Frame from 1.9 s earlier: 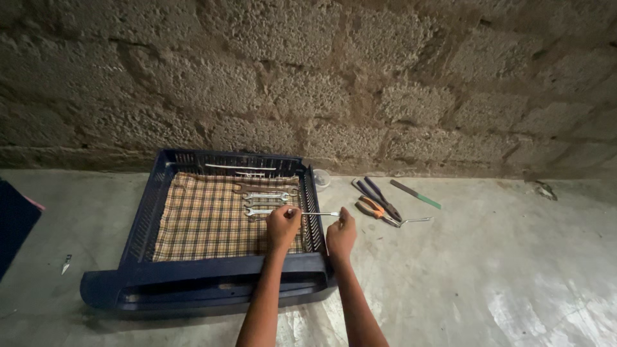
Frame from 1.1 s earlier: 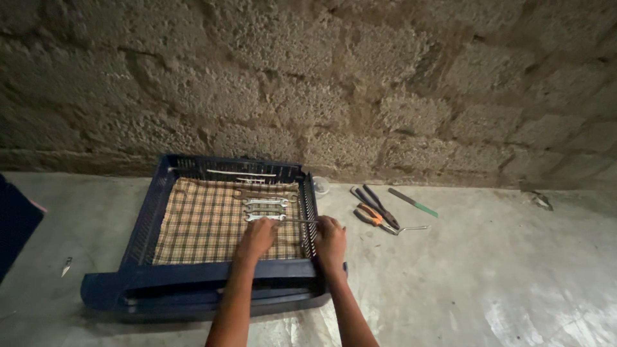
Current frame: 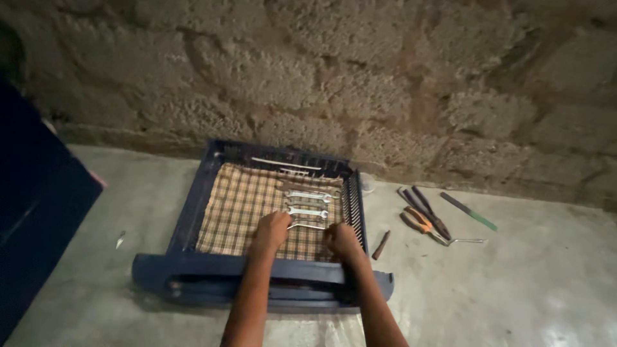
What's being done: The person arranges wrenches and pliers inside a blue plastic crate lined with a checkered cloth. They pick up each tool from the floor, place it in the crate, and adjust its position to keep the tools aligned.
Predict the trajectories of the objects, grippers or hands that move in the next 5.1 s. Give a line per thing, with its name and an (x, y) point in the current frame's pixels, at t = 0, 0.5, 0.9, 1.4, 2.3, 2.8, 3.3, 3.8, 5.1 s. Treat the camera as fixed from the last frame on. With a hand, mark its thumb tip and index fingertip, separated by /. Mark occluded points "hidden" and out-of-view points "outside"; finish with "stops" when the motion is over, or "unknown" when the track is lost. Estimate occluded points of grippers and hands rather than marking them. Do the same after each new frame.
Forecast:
shiny offset ring wrench: (467, 241) (467, 241) (467, 241) (467, 241) (467, 241) (467, 241) (467, 241) (467, 241) (446, 250)
left hand: (283, 228)/(285, 227) (282, 231)/(285, 229) (284, 231)/(286, 228) (284, 234)/(284, 230) (338, 210)/(325, 181) (393, 228)/(384, 201) (391, 268)/(389, 244) (397, 288)/(425, 252) (415, 269)/(421, 258)
right hand: (328, 237)/(325, 237) (330, 243)/(325, 239) (326, 238)/(331, 227) (331, 234)/(341, 214) (364, 223)/(378, 202) (411, 259)/(431, 237) (407, 288)/(430, 275) (422, 271)/(431, 255) (411, 279)/(427, 261)

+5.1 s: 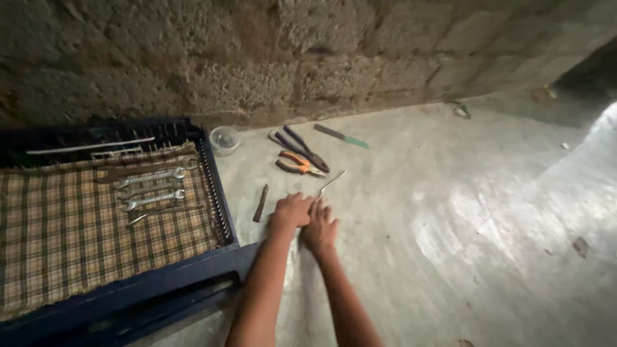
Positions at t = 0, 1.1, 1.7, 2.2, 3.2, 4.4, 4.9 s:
shiny offset ring wrench: (333, 182) (292, 202) (236, 178) (240, 187) (248, 187) (245, 193) (246, 186)
rusty metal chisel: (260, 203) hidden (283, 185) (269, 181) (244, 208) (271, 191) (253, 196)
left hand: (307, 211)/(311, 198) (273, 175)/(268, 173) (205, 183)/(210, 184) (207, 192)/(212, 188) (227, 194)/(220, 203) (221, 196)/(214, 203) (218, 196)/(211, 206)
right hand: (307, 222)/(317, 199) (265, 217)/(266, 220) (276, 193)/(273, 194) (268, 191)/(267, 190) (243, 214)/(248, 200) (264, 197)/(267, 189) (251, 201)/(247, 191)

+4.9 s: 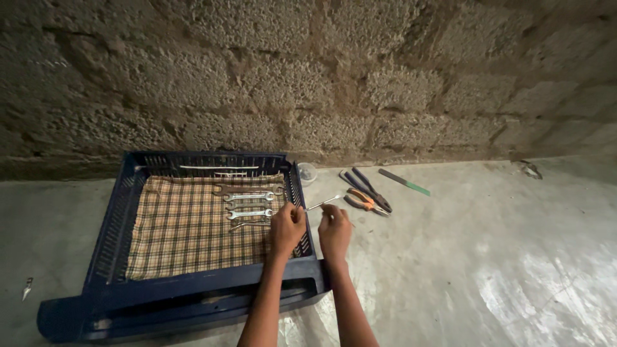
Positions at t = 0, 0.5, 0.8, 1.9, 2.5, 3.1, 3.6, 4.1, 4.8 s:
shiny offset ring wrench: (322, 203) (324, 207) (324, 208) (328, 212) (328, 213) (328, 213) (335, 218) (332, 211) (331, 211)
rusty metal chisel: (329, 211) (353, 207) (347, 207) (347, 222) (349, 224) (350, 223) (328, 223) (329, 228) (325, 227)
left hand: (302, 207)/(295, 215) (304, 210)/(296, 216) (303, 209)/(297, 213) (304, 211)/(299, 215) (305, 212)/(298, 216) (305, 208)/(298, 212) (309, 212)/(305, 214) (308, 210)/(306, 215) (305, 210)/(307, 209)
right hand: (327, 215)/(325, 206) (351, 211)/(353, 207) (349, 209)/(349, 208) (350, 209)/(350, 212) (357, 209)/(350, 209) (359, 209)/(350, 210) (328, 209)/(328, 208) (325, 211)/(322, 212) (323, 210)/(320, 215)

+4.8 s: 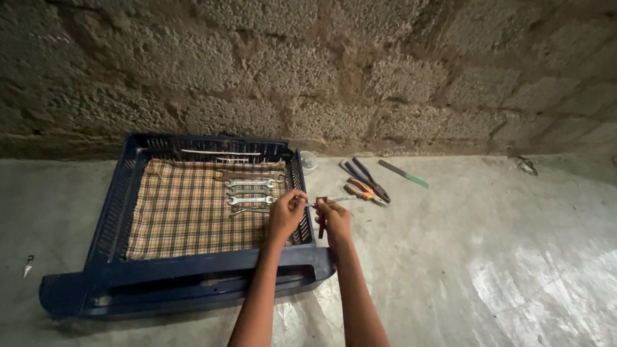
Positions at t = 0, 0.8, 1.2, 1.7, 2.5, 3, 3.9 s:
shiny offset ring wrench: (329, 201) (327, 196) (328, 196) (335, 200) (318, 202) (314, 198) (319, 194)
rusty metal chisel: (322, 218) (317, 215) (317, 214) (326, 211) (337, 213) (332, 214) (326, 216)
left hand: (303, 200)/(305, 199) (304, 199)/(306, 201) (304, 199)/(307, 197) (307, 200)/(310, 209) (299, 195)/(302, 195) (292, 190)/(294, 192) (293, 190)/(297, 191)
right hand: (320, 201)/(317, 206) (316, 202)/(313, 206) (316, 200)/(313, 202) (328, 200)/(324, 201) (348, 202)/(339, 201) (339, 203)/(334, 196) (336, 200)/(331, 199)

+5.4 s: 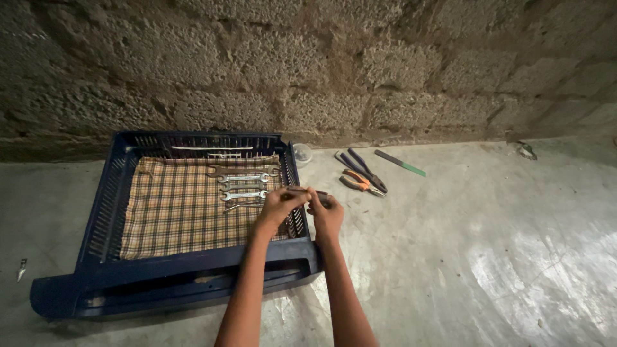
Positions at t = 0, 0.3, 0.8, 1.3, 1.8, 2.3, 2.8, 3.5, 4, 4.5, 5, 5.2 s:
shiny offset ring wrench: (307, 192) (306, 191) (299, 189) (303, 190) (296, 189) (297, 190) (299, 190) (291, 185) (256, 203) (255, 208) (251, 209) (248, 204)
rusty metal chisel: (308, 195) (304, 191) (298, 192) (293, 190) (291, 185) (288, 182) (290, 183) (223, 181) hidden hidden hidden hidden
left hand: (306, 198)/(305, 194) (298, 195)/(300, 192) (293, 196)/(294, 193) (294, 192)/(294, 188) (289, 189)/(288, 184) (282, 183)/(280, 179) (287, 184)/(285, 183) (229, 183)/(234, 184) (242, 207)/(240, 207) (230, 213)/(230, 208) (233, 214)/(232, 207) (243, 218)/(235, 209)
right hand: (311, 190)/(311, 194) (312, 191)/(313, 192) (315, 191)/(316, 187) (310, 192)/(311, 187) (311, 194)/(313, 194) (314, 192)/(315, 189) (314, 194)/(316, 197) (300, 190)/(301, 187) (269, 205)/(265, 197) (273, 207)/(277, 207) (266, 214)/(273, 209) (258, 204)/(262, 198)

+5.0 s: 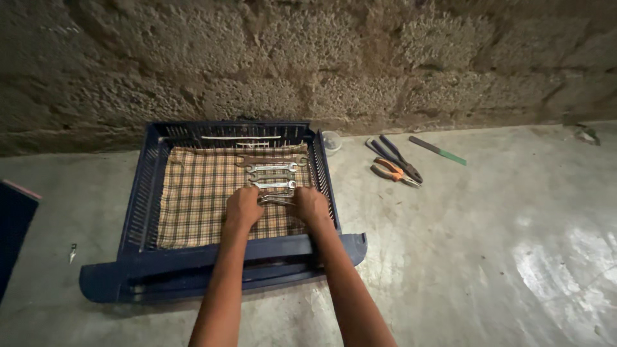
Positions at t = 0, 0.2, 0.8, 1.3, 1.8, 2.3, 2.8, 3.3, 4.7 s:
shiny offset ring wrench: (277, 200) (274, 196) (264, 180) (278, 194) (279, 202) (282, 199) (278, 202) stops
rusty metal chisel: hidden hidden (258, 181) (243, 183) hidden hidden hidden hidden hidden
left hand: (258, 206)/(257, 198) (268, 210)/(261, 200) (277, 182)/(277, 184) (261, 188)/(260, 188) (262, 198)/(262, 192) (263, 203)/(260, 199) (260, 205)/(262, 200) (255, 200)/(254, 197) (253, 199)/(245, 200)
right hand: (291, 206)/(298, 201) (284, 196)/(288, 191) (285, 192)/(286, 185) (299, 197)/(298, 193) (299, 201)/(301, 200) (297, 198)/(297, 195) (296, 200)/(303, 197) (297, 203)/(303, 201) (302, 186)/(307, 187)

